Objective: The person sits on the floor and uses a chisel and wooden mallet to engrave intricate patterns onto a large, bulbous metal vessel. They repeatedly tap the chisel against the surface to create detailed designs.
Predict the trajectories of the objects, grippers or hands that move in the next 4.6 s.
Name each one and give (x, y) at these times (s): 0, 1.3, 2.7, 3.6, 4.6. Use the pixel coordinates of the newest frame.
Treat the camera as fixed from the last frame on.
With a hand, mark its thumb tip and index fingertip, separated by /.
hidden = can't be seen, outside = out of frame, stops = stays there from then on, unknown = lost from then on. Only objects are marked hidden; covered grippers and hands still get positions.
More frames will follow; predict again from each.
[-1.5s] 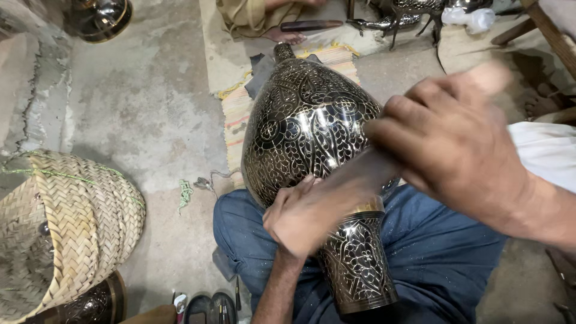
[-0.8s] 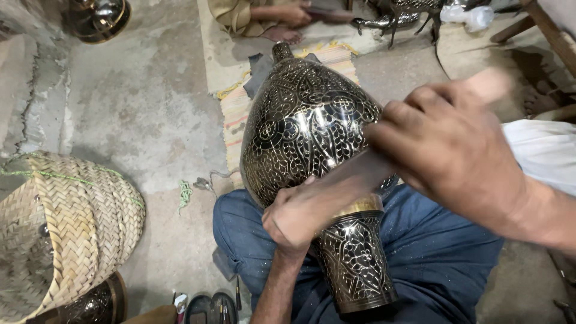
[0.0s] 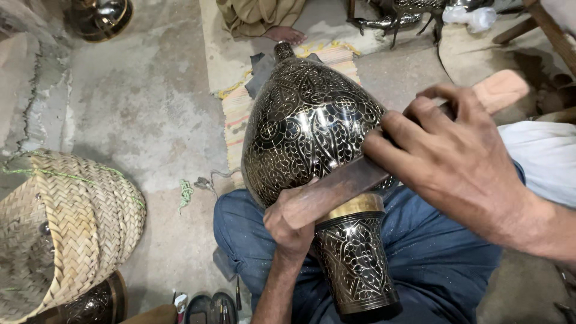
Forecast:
wooden mallet stick: (405, 148) (386, 170) (381, 169) (384, 170) (405, 158)
left hand: (311, 194)/(307, 188) (324, 214)/(313, 196) (307, 218)/(304, 204) (319, 198)/(312, 188) (334, 189)/(337, 175)
right hand: (391, 144)/(377, 132) (378, 168)/(356, 149) (384, 166)/(374, 149) (387, 179)/(372, 145) (407, 171)/(408, 138)

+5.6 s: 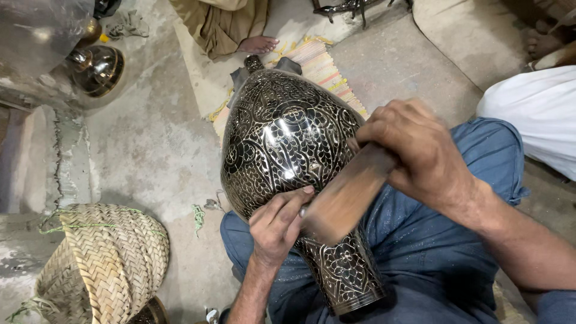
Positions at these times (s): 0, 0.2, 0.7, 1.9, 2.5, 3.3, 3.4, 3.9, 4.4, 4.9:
wooden mallet stick: (371, 171) (375, 164) (378, 164) (457, 105) (372, 156) (367, 160) (364, 154) (349, 162) (373, 171) (346, 164)
small metal chisel: (303, 211) hidden hidden (307, 203) (299, 199) (288, 193) (289, 193) (295, 196) (301, 200) hidden
left hand: (306, 202)/(304, 194) (308, 205)/(303, 195) (309, 204)/(304, 192) (310, 198)/(305, 185) (307, 201)/(305, 189) (288, 197)/(283, 184) (292, 195)/(285, 185) (315, 207)/(299, 186) (308, 198)/(301, 186) (296, 195)/(294, 192)
right hand: (362, 151)/(356, 138) (362, 140)/(358, 129) (360, 144)/(363, 129) (369, 135)/(383, 119) (365, 140)/(360, 126) (367, 151)/(357, 130) (368, 154)/(350, 124) (347, 167)/(326, 136) (343, 182)/(336, 144) (358, 158)/(343, 135)

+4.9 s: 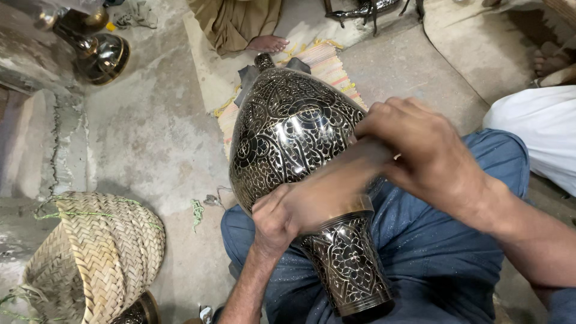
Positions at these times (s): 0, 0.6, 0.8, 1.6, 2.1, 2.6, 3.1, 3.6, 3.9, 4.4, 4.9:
wooden mallet stick: (360, 164) (372, 154) (375, 150) (370, 153) (366, 151) (379, 142) (376, 154) (379, 150) (387, 138) (373, 115) (339, 155)
small metal chisel: hidden hidden hidden (314, 190) hidden hidden hidden (318, 183) (318, 182) (295, 199) hidden
left hand: (304, 194)/(302, 190) (315, 201)/(305, 191) (319, 202)/(308, 187) (313, 192)/(311, 175) (318, 197)/(308, 180) (310, 188)/(309, 180) (311, 187)/(309, 178) (314, 191)/(311, 173) (317, 192)/(314, 174) (309, 193)/(292, 183) (304, 198)/(306, 197)
right hand: (372, 158)/(360, 134) (378, 150)/(367, 125) (368, 148)/(366, 127) (361, 159)/(358, 126) (380, 148)/(366, 128) (362, 136)/(366, 118) (388, 146)/(375, 122) (379, 131)/(377, 112) (376, 142)/(377, 128) (377, 119)/(357, 100) (343, 147)/(332, 122)

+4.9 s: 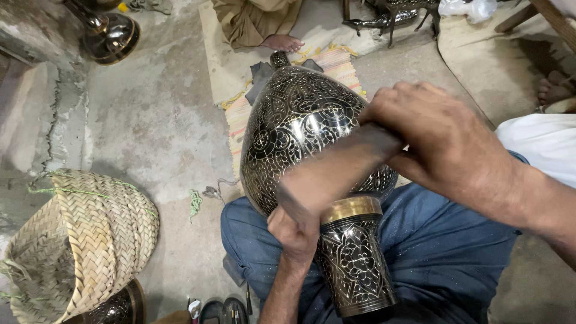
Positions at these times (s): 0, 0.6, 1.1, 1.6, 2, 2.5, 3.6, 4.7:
wooden mallet stick: (364, 155) (403, 129) (401, 118) (401, 135) (400, 125) (383, 139) (408, 135) (432, 121)
small metal chisel: hidden hidden (309, 194) hidden hidden hidden hidden (336, 162)
left hand: (312, 196)/(314, 196) (313, 193)/(308, 187) (316, 193)/(307, 183) (314, 190)/(310, 181) (308, 190)/(302, 177) (296, 189)/(292, 181) (328, 183)/(327, 165) (327, 182)/(331, 156)
right hand: (368, 147)/(363, 121) (402, 126)/(377, 113) (386, 151)/(379, 98) (408, 119)/(379, 105) (397, 113)/(389, 98) (382, 131)/(384, 109) (407, 134)/(405, 113) (387, 133)/(399, 127)

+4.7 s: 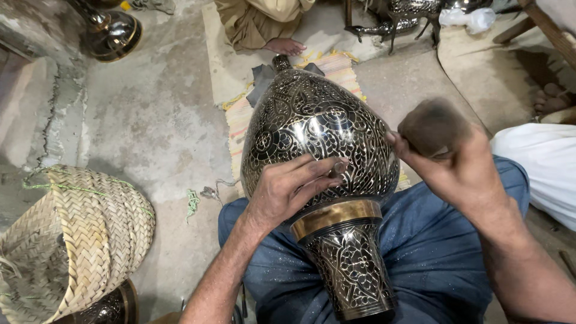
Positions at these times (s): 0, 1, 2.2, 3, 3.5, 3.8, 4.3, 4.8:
wooden mallet stick: (434, 131) (408, 144) (442, 125) (425, 149) (423, 138) (403, 154) (438, 135) (390, 147)
small metal chisel: (338, 168) hidden (349, 165) (352, 165) (353, 164) (354, 165) (356, 167) (328, 162)
left hand: (329, 188)/(333, 162) (335, 188)/(338, 168) (329, 184)/(342, 156) (329, 182)/(346, 156) (331, 184)/(346, 156) (333, 182)/(343, 157) (332, 186)/(349, 158) (334, 175)/(335, 155)
right hand: (390, 141)/(402, 135) (413, 143)/(408, 127) (395, 139)/(402, 135) (397, 143)/(413, 130) (391, 142)/(406, 134) (407, 146)/(411, 136) (394, 147)/(398, 142) (401, 163)/(405, 138)

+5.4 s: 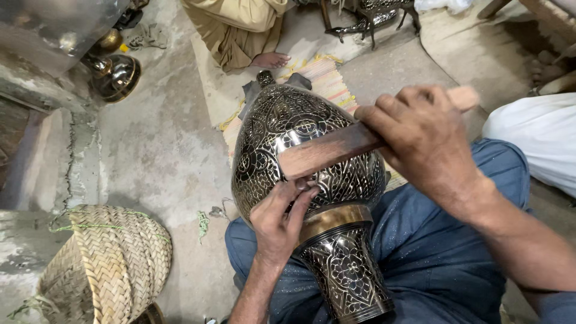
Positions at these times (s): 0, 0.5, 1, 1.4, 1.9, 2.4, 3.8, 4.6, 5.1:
wooden mallet stick: (373, 133) (364, 134) (369, 141) (356, 138) (368, 136) (368, 130) (364, 119) (349, 116) (348, 113)
small metal chisel: (302, 184) (304, 182) (306, 178) (307, 176) (306, 175) hidden (294, 164) (293, 162) (295, 160)
left hand: (310, 193)/(304, 182) (309, 192)/(303, 176) (311, 189)/(309, 173) (311, 187)/(305, 169) (307, 187)/(305, 173) (304, 184)/(301, 171) (302, 180)/(296, 159) stops
right hand: (367, 141)/(362, 112) (372, 142)/(368, 113) (370, 138)/(363, 117) (365, 154)/(363, 124) (372, 146)/(367, 122) (364, 139)/(357, 112) (364, 124)/(359, 106) (353, 134)/(359, 116) (353, 138)/(359, 111)

